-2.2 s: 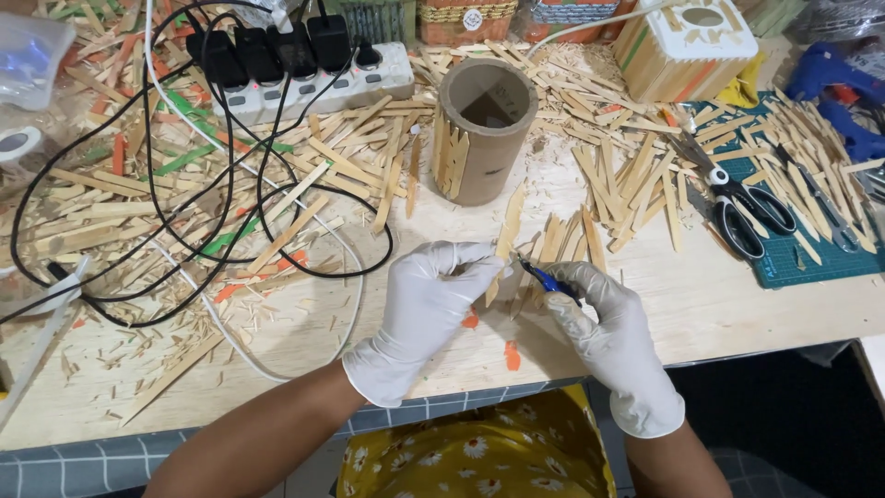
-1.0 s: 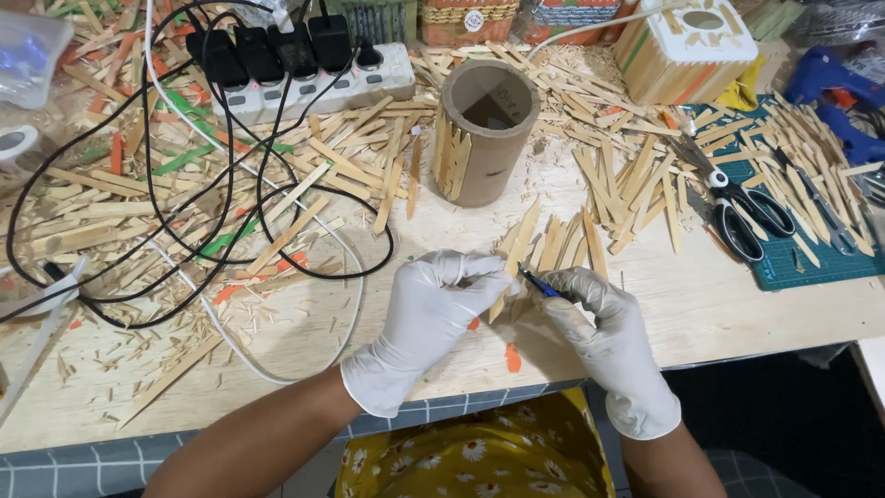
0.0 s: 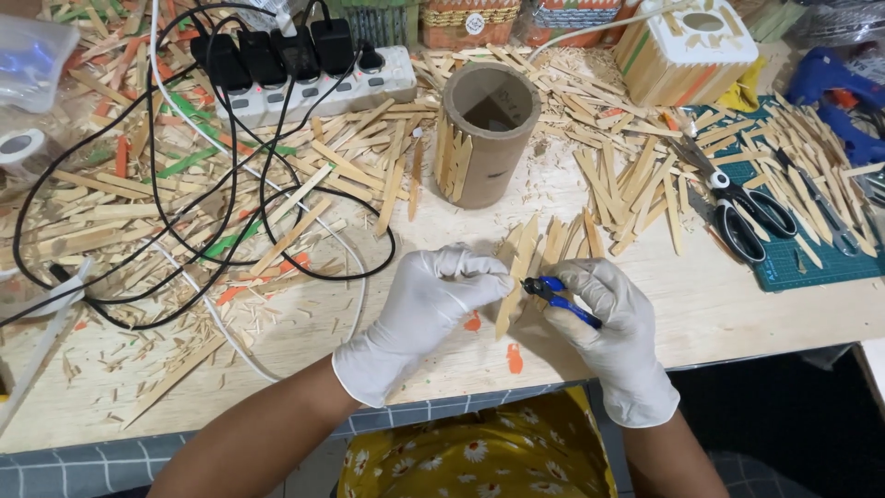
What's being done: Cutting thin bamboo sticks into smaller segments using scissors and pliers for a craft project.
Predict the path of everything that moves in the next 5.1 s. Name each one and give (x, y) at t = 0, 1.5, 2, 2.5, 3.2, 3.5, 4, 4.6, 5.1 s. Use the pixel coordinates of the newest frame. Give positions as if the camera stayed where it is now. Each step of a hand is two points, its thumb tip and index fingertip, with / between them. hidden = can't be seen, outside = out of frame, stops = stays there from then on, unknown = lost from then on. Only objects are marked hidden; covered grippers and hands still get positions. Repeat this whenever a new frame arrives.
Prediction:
blue-handled cutting pliers: (552, 293) (564, 284) (560, 282) (562, 283) (556, 292) (552, 297) (553, 298) (555, 299) (605, 223)
notched pointed bamboo stick: (517, 274) (514, 268) (518, 269) (520, 270) (507, 286) (505, 297) (506, 298) (497, 323) (500, 274)
left hand: (508, 285)/(508, 275) (497, 285)/(500, 279) (501, 289)/(497, 284) (504, 289)/(500, 288) (509, 278)/(505, 278) (514, 284)/(508, 287) (520, 289)/(510, 278) (507, 305)/(510, 296) (498, 260)/(497, 245)
right hand: (541, 311)/(553, 275) (555, 303)/(553, 283) (554, 300)/(553, 272) (556, 302)/(557, 271) (536, 307)/(544, 284) (538, 310)/(536, 293) (534, 311)/(538, 289) (541, 310)/(557, 283) (593, 239)/(615, 206)

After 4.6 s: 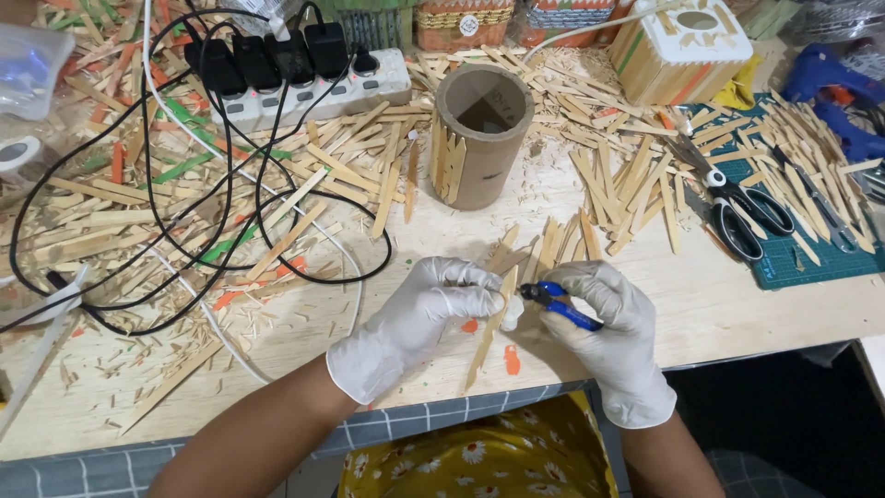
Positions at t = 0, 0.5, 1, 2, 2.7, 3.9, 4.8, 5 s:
blue-handled cutting pliers: (550, 299) (600, 223) (599, 211) (632, 236) stops
notched pointed bamboo stick: (492, 324) (495, 274) (478, 248) (471, 226) (467, 240) (472, 216) (447, 232) (439, 229)
left hand: (502, 305)/(505, 297) (493, 261)/(492, 245) (469, 235)/(461, 219) (466, 197)/(457, 190) (452, 210)/(453, 203) (439, 191)/(445, 195) (421, 190)/(422, 190) (419, 191)/(419, 189)
right hand: (537, 310)/(552, 283) (588, 238)/(610, 205) (577, 225)/(609, 173) (485, 254)/(484, 240) (483, 265)/(480, 262) (492, 247)/(497, 235) (501, 156)/(493, 131) (507, 155)/(502, 134)

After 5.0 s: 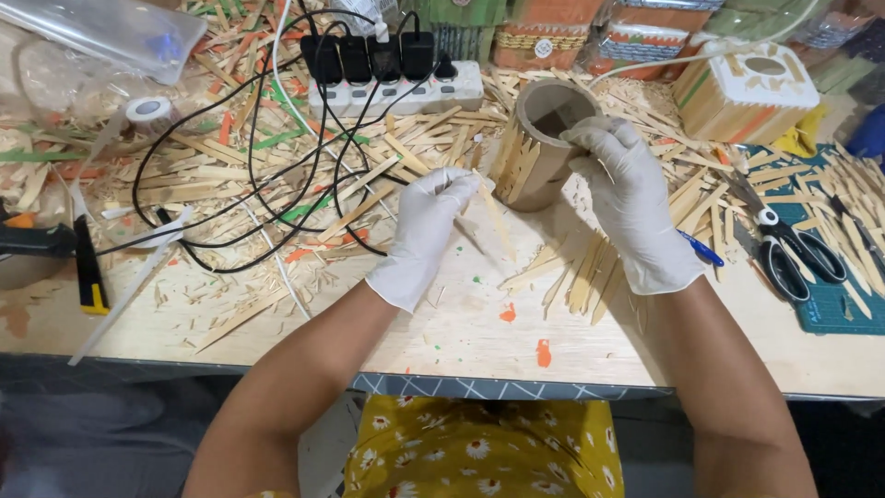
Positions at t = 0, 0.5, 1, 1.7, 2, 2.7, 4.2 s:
notched pointed bamboo stick: (495, 219) (480, 279) (487, 270) (484, 273) (482, 276) (482, 276) (473, 288)
narrow bamboo offcut: (531, 271) (531, 271) (533, 277) (581, 240) (579, 239) (576, 236) (594, 205)
left hand: (483, 181)/(483, 180) (486, 243)/(496, 250) (494, 232)/(496, 233) (493, 225)/(486, 227) (478, 239)/(482, 204) (482, 254)/(489, 234) (481, 283)/(489, 219)
right hand: (568, 160)/(567, 140) (587, 159)/(600, 122) (540, 284)/(532, 270) (581, 247)/(585, 235) (581, 246)/(586, 234) (587, 243)/(590, 231) (522, 302)/(534, 300)

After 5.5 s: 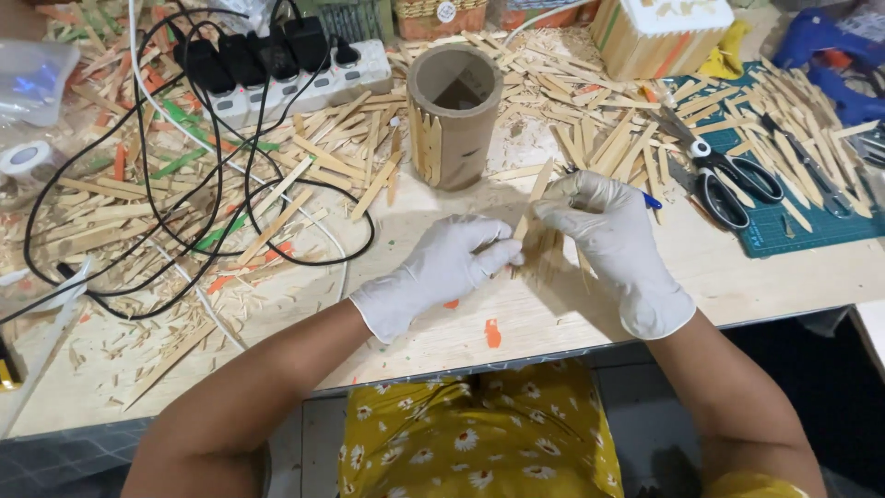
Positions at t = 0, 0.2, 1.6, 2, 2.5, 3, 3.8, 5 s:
black and white scissors: (707, 156) (707, 156) (701, 153) (710, 157) (758, 153) (657, 237) (534, 278) (532, 278)
plain flat bamboo stick: (532, 202) (555, 205) (510, 157) (514, 180) (507, 164) (493, 156) (535, 178) (536, 176)
left hand: (517, 248)/(510, 250) (527, 248)/(529, 239) (473, 208)/(483, 192) (491, 238)/(511, 243) (482, 224)/(485, 219) (491, 222)/(497, 224) (500, 253)/(504, 253) (506, 246)/(504, 262)
right hand: (525, 214)/(537, 206) (553, 196)/(564, 190) (716, 197)/(741, 187) (740, 203)/(776, 213) (746, 190)/(794, 198) (643, 301)/(611, 288) (524, 332)/(547, 323) (522, 339)/(543, 321)

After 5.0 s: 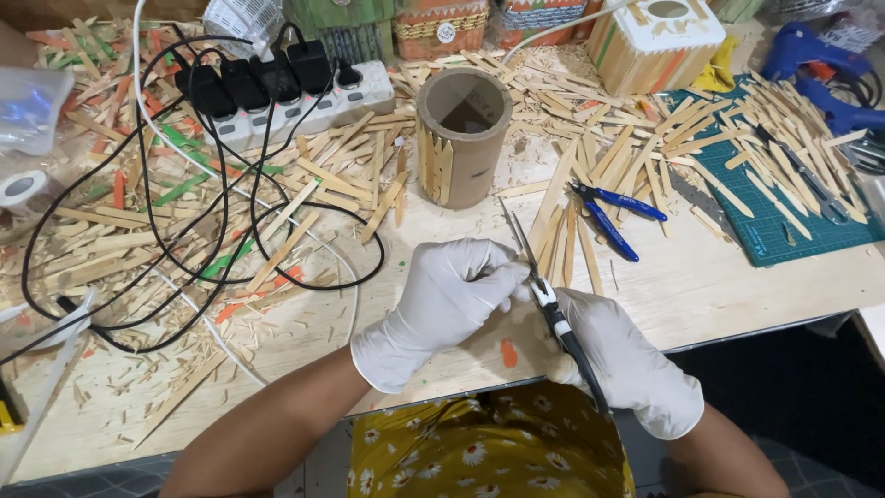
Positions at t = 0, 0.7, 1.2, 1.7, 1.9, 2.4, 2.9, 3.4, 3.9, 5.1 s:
black and white scissors: (548, 300) (548, 303) (547, 306) (570, 321) (560, 318) (557, 316) (557, 317) (555, 315) (553, 317) (564, 292)
plain flat bamboo stick: (552, 201) (550, 202) (545, 205) (551, 206) (562, 215) (564, 217) stops
left hand: (524, 270)/(523, 287) (525, 272)/(524, 289) (527, 276)/(514, 301) (527, 274)/(527, 295) (532, 285)/(531, 299) (533, 284)/(530, 306) (533, 287)/(533, 307) (529, 286)/(530, 309) (529, 286)/(532, 314) (527, 268)/(525, 252)
right hand: (544, 365)/(560, 342) (547, 370)/(559, 343) (539, 360)/(548, 339) (582, 385)/(550, 340) (562, 376)/(565, 352) (570, 384)/(520, 309) (575, 386)/(516, 311) (556, 375)/(556, 342) (553, 372)/(555, 353) (544, 355)/(552, 317)

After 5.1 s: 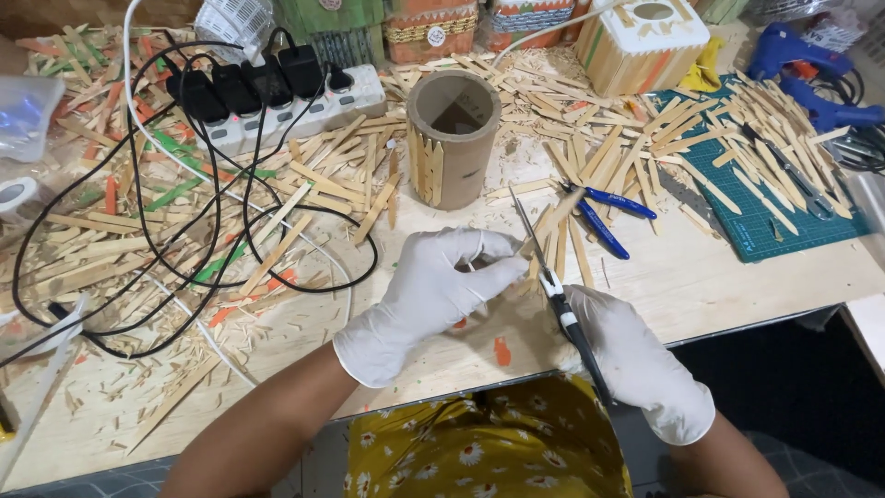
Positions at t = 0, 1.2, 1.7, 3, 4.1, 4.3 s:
black and white scissors: (555, 289) (545, 293) (547, 297) (547, 305) (553, 300) (551, 299)
plain flat bamboo stick: (552, 221) (530, 245) (531, 249) (517, 290) (514, 297) (512, 297)
left hand: (517, 266)/(516, 250) (519, 269)/(518, 276) (522, 274)/(522, 283) (523, 282)/(514, 291) (524, 274)/(527, 292) (515, 275)/(524, 275)
right hand: (536, 351)/(544, 315) (543, 358)/(551, 341) (538, 360)/(554, 339) (537, 352)/(540, 323) (545, 349)/(535, 318) (561, 347)/(542, 323)

